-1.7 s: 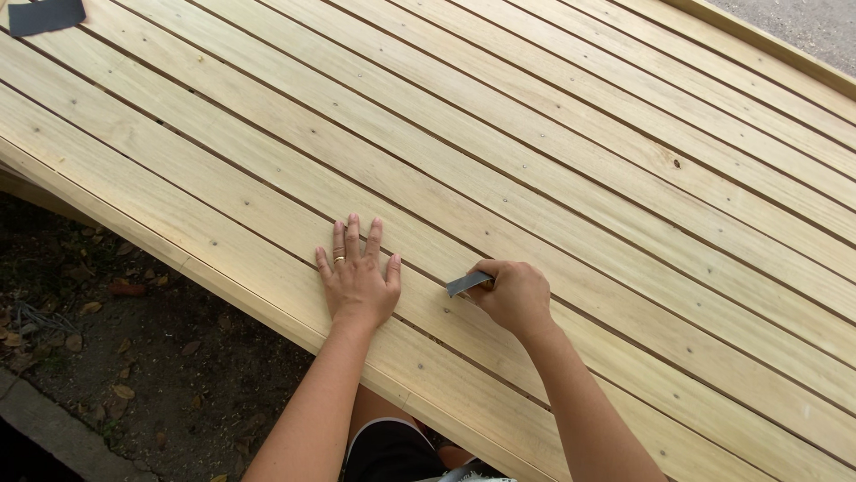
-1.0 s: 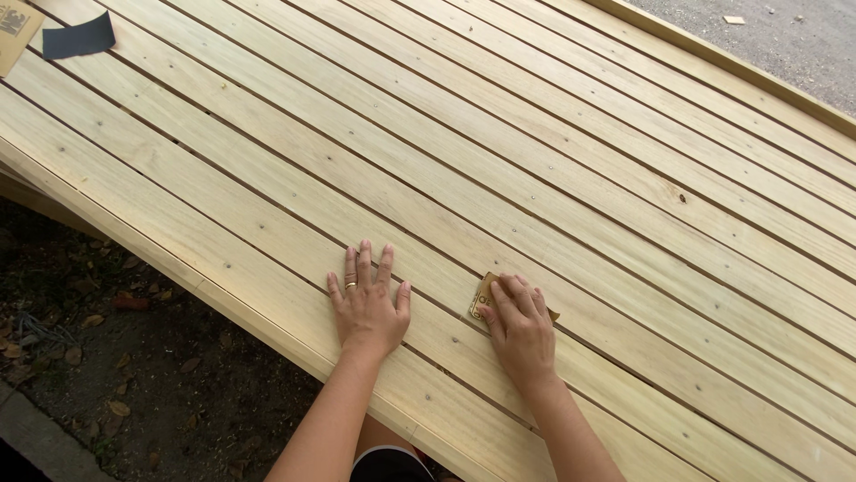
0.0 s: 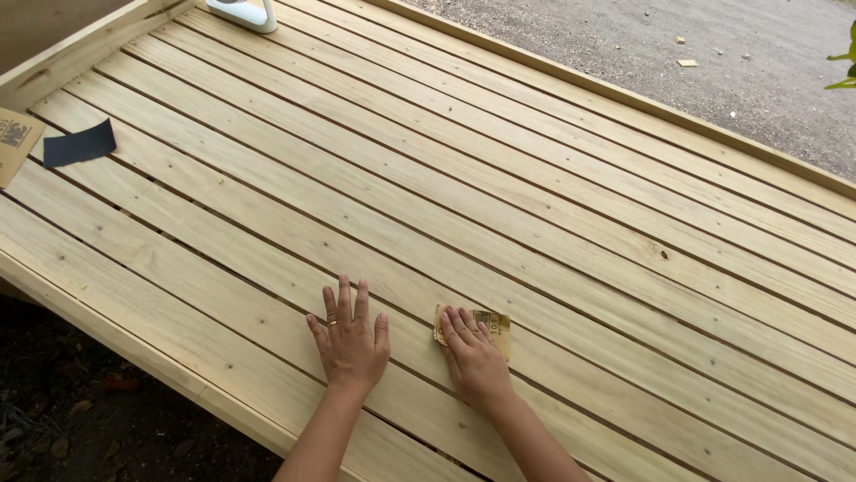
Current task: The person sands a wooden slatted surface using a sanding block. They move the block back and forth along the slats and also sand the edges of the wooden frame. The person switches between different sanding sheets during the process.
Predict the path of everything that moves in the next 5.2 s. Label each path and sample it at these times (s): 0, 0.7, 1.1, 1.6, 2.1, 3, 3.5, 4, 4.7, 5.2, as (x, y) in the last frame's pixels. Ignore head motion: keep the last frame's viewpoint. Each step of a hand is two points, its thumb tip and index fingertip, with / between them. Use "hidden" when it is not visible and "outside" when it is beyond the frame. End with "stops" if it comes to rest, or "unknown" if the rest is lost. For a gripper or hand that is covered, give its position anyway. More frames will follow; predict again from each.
small worn sandpaper piece: (476, 331) (488, 351) (377, 268) (404, 293) (441, 331) (366, 263) (557, 382) (461, 303) (510, 326) (363, 225)
left hand: (382, 315)/(360, 281) (317, 263)/(306, 232) (314, 259)/(304, 230) (319, 266)/(305, 237) (324, 264)/(307, 234) (316, 263)/(306, 234) (341, 259)/(329, 228) (352, 263)/(349, 232) (352, 262)/(348, 231) (328, 244)/(323, 215)
right hand: (444, 347)/(444, 315) (453, 356)/(461, 326) (350, 286)/(346, 259) (372, 307)/(375, 279) (409, 338)/(412, 307) (334, 281)/(336, 254) (519, 374)/(530, 348) (434, 310)/(437, 283) (485, 326)/(485, 301) (336, 232)/(335, 213)

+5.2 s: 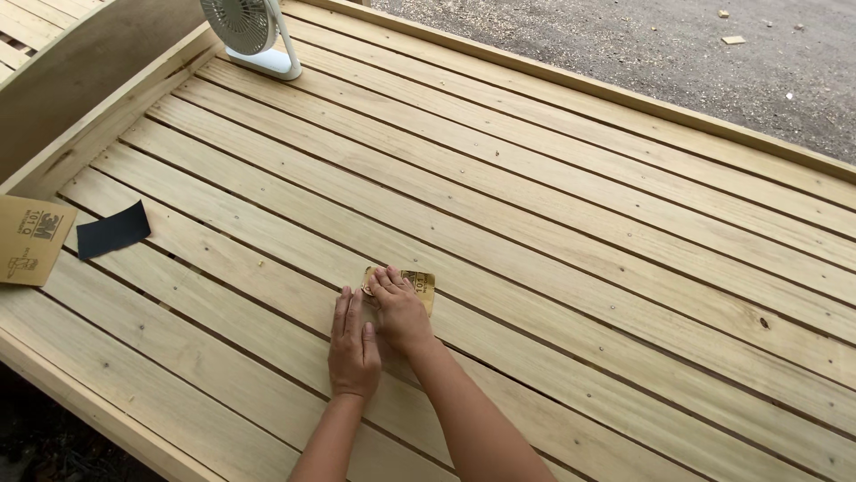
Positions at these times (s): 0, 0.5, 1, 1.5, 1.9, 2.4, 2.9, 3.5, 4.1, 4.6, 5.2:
small worn sandpaper piece: (404, 288) (327, 337) (209, 321) (103, 280) (111, 302) (92, 298) (96, 307) (180, 218) (297, 268) (285, 226) (233, 191)
large tan 3M sandpaper sheet: (29, 241) (29, 241) (29, 241) (29, 241) (29, 241) (140, 231) (182, 227) (338, 266) stops
left hand: (370, 321)/(362, 288) (150, 384)/(97, 366) (117, 360)/(88, 357) (120, 364)/(96, 367) (29, 276)/outside (124, 231)/(125, 231) (182, 219)/(183, 213) (166, 202)/(182, 170) (282, 282)/(289, 251) (289, 241)/(292, 212) (232, 203)/(234, 179)
right hand: (375, 299)/(373, 276) (303, 362)/(290, 338) (187, 349)/(175, 324) (75, 310)/(63, 290) (91, 335)/(73, 317) (66, 328)/(57, 304) (86, 343)/(75, 313) (201, 200)/(192, 203) (352, 183)/(377, 163) (307, 177)/(329, 161) (342, 199)/(359, 187)

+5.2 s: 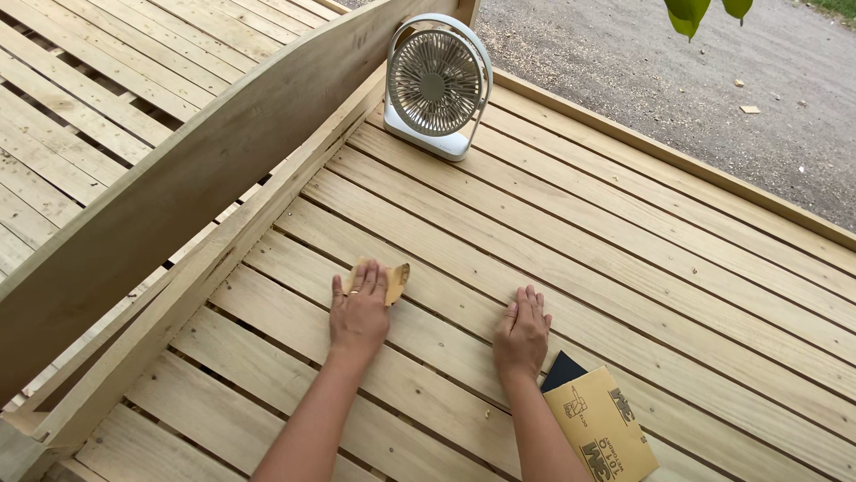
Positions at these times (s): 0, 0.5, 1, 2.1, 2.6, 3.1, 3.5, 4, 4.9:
small worn sandpaper piece: (380, 281) (396, 283) (448, 277) (474, 265) (505, 294) (491, 309) (396, 249) (368, 228) (463, 261)
left hand: (380, 296)/(379, 265) (406, 303)/(404, 271) (452, 299)/(452, 269) (474, 285)/(479, 260) (495, 306)/(503, 285) (481, 322)/(488, 296) (406, 267)/(403, 240) (383, 242)/(377, 222) (462, 275)/(467, 250)
right hand: (514, 302)/(522, 285) (513, 308)/(522, 289) (516, 321)/(523, 291) (522, 328)/(528, 296) (526, 328)/(526, 297) (523, 324)/(522, 293) (514, 326)/(514, 293) (519, 329)/(527, 288) (531, 339)/(552, 294)

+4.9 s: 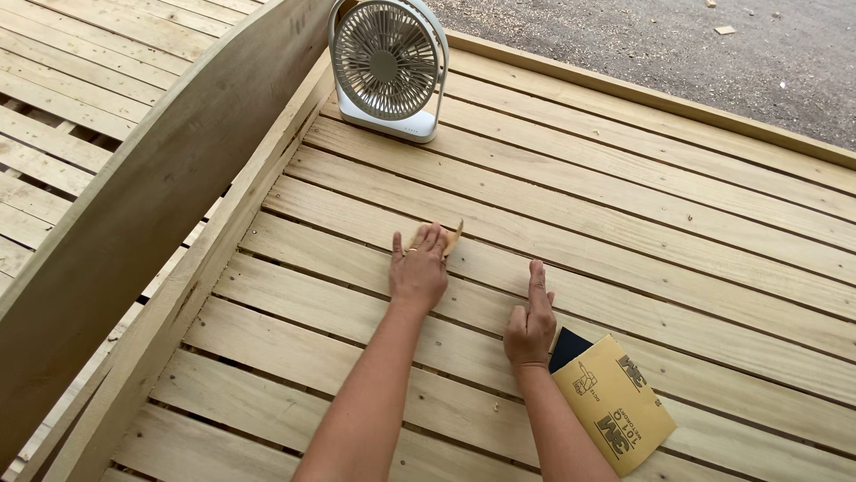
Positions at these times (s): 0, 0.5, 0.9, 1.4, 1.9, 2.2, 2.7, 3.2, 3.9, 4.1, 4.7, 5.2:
small worn sandpaper piece: (441, 240) (489, 263) (447, 316) (439, 310) (431, 333) (440, 313) (457, 375) (511, 408) (427, 350) (267, 310) (303, 367) (180, 432)
left hand: (443, 255)/(444, 228) (489, 282)/(492, 255) (450, 338)/(449, 302) (441, 330)/(439, 296) (434, 360)/(429, 320) (440, 336)/(441, 300) (456, 407)/(461, 365) (509, 445)/(518, 397) (430, 381)/(429, 340) (287, 329)/(275, 300) (306, 390)/(286, 361) (175, 444)/(179, 414)
right hand: (522, 311)/(537, 260) (538, 311)/(564, 259) (522, 306)/(546, 255) (519, 305)/(541, 254) (519, 306)/(539, 255) (529, 306)/(534, 259) (499, 383)/(526, 344) (552, 383)/(549, 347) (464, 364)/(452, 327) (412, 354)/(390, 326) (398, 374)/(400, 329) (185, 479)/(180, 419)

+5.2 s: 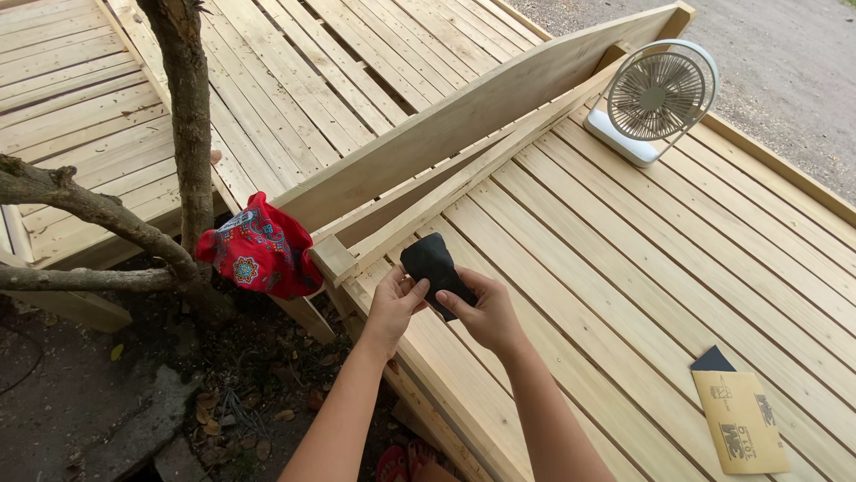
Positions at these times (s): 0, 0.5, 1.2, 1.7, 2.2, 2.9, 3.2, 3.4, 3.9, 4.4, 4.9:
small worn sandpaper piece: (436, 274) (329, 243) (348, 244) (351, 274) (358, 272) (423, 255) (419, 274) (453, 238) (415, 286) (413, 288) (384, 321)
left hand: (430, 280)/(430, 267) (307, 275)/(307, 264) (318, 253)/(328, 251) (323, 259)/(333, 255) (319, 255)/(328, 245) (395, 225)/(408, 224) (403, 236)/(424, 248) (412, 242)/(427, 250) (422, 258)/(436, 254) (427, 258)/(441, 254) (430, 259)/(443, 256)
right hand: (436, 300)/(440, 266) (342, 272)/(329, 245) (349, 282)/(341, 256) (348, 303)/(340, 273) (367, 308)/(358, 283) (411, 247)/(434, 240) (418, 270)/(413, 268) (433, 256)/(442, 247) (413, 285)/(415, 276) (408, 294)/(397, 289) (388, 312)/(381, 307)

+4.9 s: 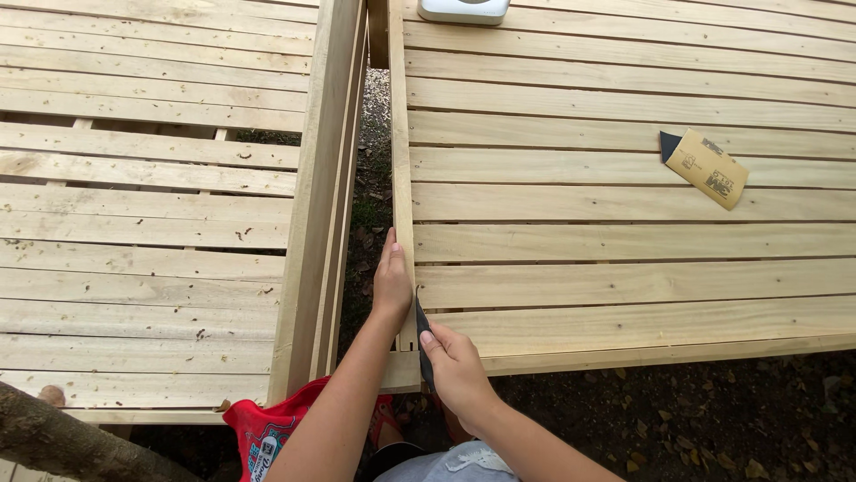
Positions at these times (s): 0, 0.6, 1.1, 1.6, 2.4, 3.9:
small worn sandpaper piece: (423, 332) (421, 334) (415, 286) (409, 293) (410, 264) (413, 274)
right hand: (420, 323)/(406, 324) (418, 334)/(407, 319) (415, 316)/(410, 294) (409, 308)/(406, 287) (412, 286)/(406, 267) (415, 299)/(411, 279)

